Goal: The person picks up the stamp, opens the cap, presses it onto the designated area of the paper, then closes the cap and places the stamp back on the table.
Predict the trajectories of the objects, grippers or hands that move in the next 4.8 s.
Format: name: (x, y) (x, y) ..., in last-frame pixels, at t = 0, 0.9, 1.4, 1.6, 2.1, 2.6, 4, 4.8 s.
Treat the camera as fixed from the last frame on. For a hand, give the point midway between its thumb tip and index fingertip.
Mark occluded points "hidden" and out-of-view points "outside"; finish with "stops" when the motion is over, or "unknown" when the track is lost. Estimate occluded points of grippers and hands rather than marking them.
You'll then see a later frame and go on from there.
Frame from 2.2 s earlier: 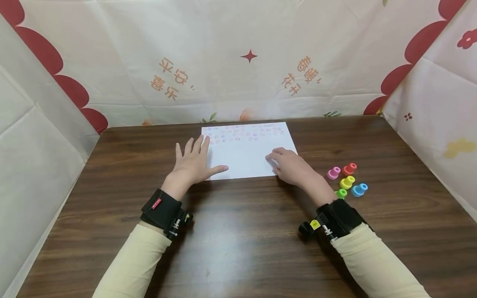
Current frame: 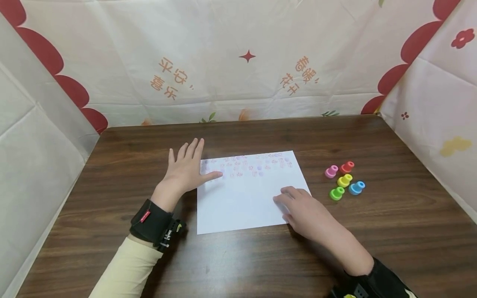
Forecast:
green stamp: (338, 192) (338, 192) (338, 192) (338, 192) (338, 192) (338, 191) (305, 170) (275, 169)
green stamp cap: (335, 196) (335, 196) (335, 196) (335, 196) (335, 196) (334, 196) (297, 171) (267, 169)
right hand: (286, 209) (289, 209) (322, 182) (331, 180) (340, 184) (339, 189) (309, 171) (282, 170)

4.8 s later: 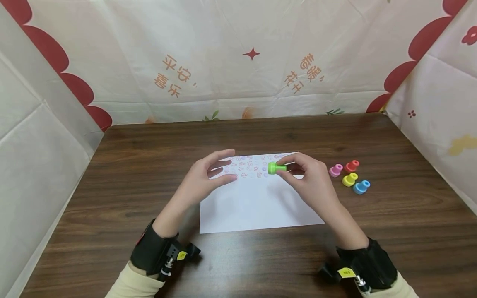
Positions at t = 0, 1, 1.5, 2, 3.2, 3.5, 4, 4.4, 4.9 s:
green stamp: (279, 168) (257, 183) (257, 183) (272, 171) stops
green stamp cap: (271, 168) (249, 183) (249, 184) (230, 168) (221, 163) stops
left hand: (242, 164) (259, 184) (259, 184) (239, 169) (231, 164) stops
right hand: (286, 169) (263, 185) (263, 186) (281, 172) stops

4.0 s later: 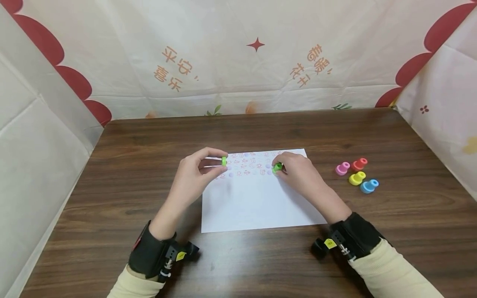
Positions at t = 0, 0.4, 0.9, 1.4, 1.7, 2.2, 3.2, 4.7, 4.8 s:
green stamp: (278, 167) (278, 168) (278, 168) (278, 168) (278, 168) (280, 161) (274, 157) (259, 171) (259, 171)
green stamp cap: (224, 161) (224, 161) (225, 161) (226, 163) (226, 163) (230, 164) (239, 164) (250, 171) (250, 171)
left hand: (234, 163) (233, 163) (234, 163) (236, 164) (236, 165) (239, 165) (249, 165) (260, 173) (259, 173)
right hand: (284, 168) (283, 169) (284, 169) (284, 169) (283, 169) (285, 163) (280, 159) (264, 172) (264, 172)

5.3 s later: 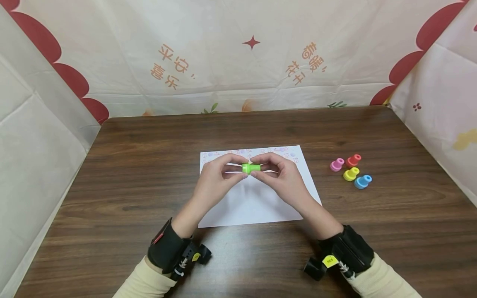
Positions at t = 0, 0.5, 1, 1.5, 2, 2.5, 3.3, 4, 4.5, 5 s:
green stamp: (254, 168) (233, 157) (212, 148) (192, 145) (167, 141) (141, 147) (138, 175) (144, 185) stops
green stamp cap: (244, 168) (225, 157) (204, 150) (185, 149) (163, 146) (142, 152) (141, 179) (147, 189) stops
left hand: (255, 169) (235, 159) (214, 150) (195, 148) (173, 144) (153, 149) (146, 177) (155, 188) (154, 183) (154, 180)
right hand: (259, 167) (276, 160) (291, 155) (308, 153) (333, 152) (358, 151) (395, 158) (390, 165) (384, 168) (373, 177)

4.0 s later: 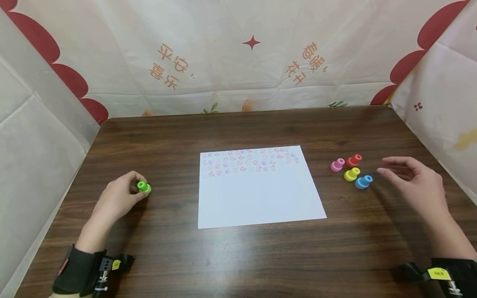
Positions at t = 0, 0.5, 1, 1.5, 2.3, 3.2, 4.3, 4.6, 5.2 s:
blue stamp: (365, 181) (365, 181) (365, 181) (362, 186) (327, 174) (274, 180) (263, 185) (271, 177) (302, 165)
blue stamp cap: (361, 185) (361, 185) (361, 185) (356, 190) (317, 177) (264, 183) (254, 185) (241, 176) (200, 176)
left hand: (154, 188) (153, 184) (154, 181) (157, 180) (199, 176) (254, 183) (262, 187) (246, 180) (209, 177)
right hand: (391, 165) (385, 169) (374, 178) (369, 184) (333, 175) (281, 181) (269, 184) (281, 178) (311, 168)

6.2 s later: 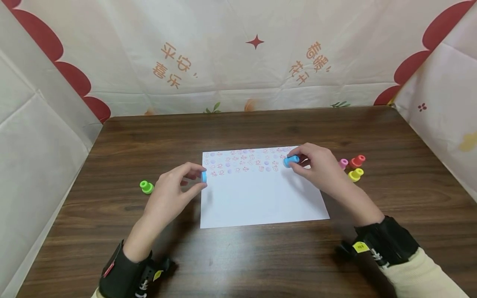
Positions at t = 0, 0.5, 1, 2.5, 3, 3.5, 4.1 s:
blue stamp: (291, 161) (285, 163) (284, 164) (282, 163) (282, 163) (287, 158) (276, 155)
blue stamp cap: (203, 177) (203, 177) (203, 177) (214, 176) (214, 177) (214, 179) (225, 176)
left hand: (213, 179) (211, 179) (212, 179) (222, 180) (222, 180) (222, 181) (234, 178)
right hand: (297, 163) (290, 164) (288, 166) (289, 165) (289, 165) (291, 161) (282, 156)

